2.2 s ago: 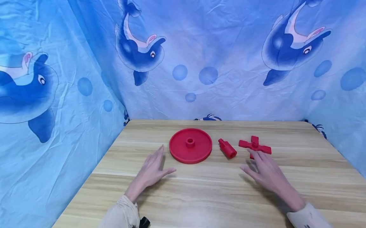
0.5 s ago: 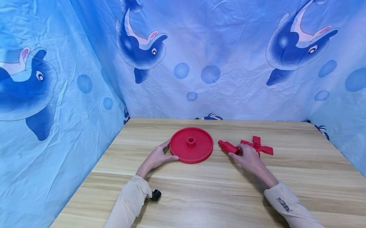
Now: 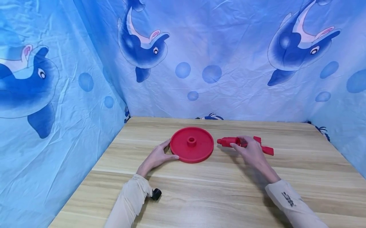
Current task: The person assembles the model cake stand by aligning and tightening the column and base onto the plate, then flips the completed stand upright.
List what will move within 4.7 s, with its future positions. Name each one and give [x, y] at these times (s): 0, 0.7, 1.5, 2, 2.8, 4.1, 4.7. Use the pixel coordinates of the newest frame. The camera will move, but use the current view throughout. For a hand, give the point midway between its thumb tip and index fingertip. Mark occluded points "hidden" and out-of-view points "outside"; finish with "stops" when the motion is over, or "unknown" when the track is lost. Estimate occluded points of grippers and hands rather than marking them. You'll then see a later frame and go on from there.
red cylindrical column: [228, 142] [209, 136] [197, 136] [195, 135] [191, 137] stops
right hand: [232, 142] [210, 136] [198, 133] [192, 130] [187, 129] stops

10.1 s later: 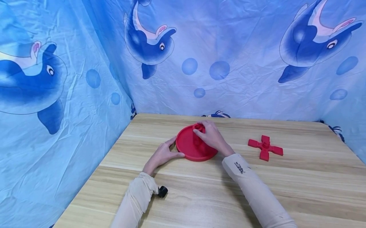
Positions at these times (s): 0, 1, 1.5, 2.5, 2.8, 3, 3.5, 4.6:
right hand: [193, 127] [194, 128] [210, 132] [249, 138] [258, 139] [264, 140] [279, 144] [277, 151]

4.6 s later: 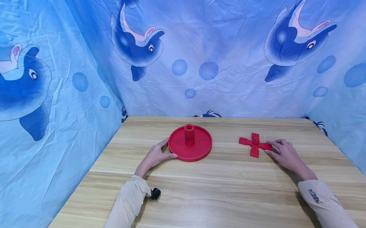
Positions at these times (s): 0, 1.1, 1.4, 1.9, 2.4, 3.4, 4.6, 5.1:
red cross-shaped base: [255, 144] [255, 144] [255, 142] [252, 139] [247, 138] [234, 136] [219, 138] [212, 139]
right hand: [266, 148] [266, 147] [266, 146] [264, 144] [259, 143] [245, 141] [230, 140] [222, 140]

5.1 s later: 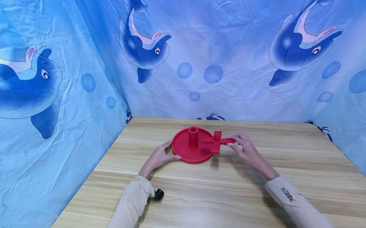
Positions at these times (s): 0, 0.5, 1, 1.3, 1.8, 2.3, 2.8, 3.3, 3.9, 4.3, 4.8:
red cross-shaped base: [217, 141] [210, 140] [204, 138] [199, 138] [195, 133] [194, 129] stops
right hand: [226, 143] [219, 141] [213, 139] [209, 136] [203, 135] [202, 133] [200, 130] [198, 135] [197, 137] [204, 135] [204, 130]

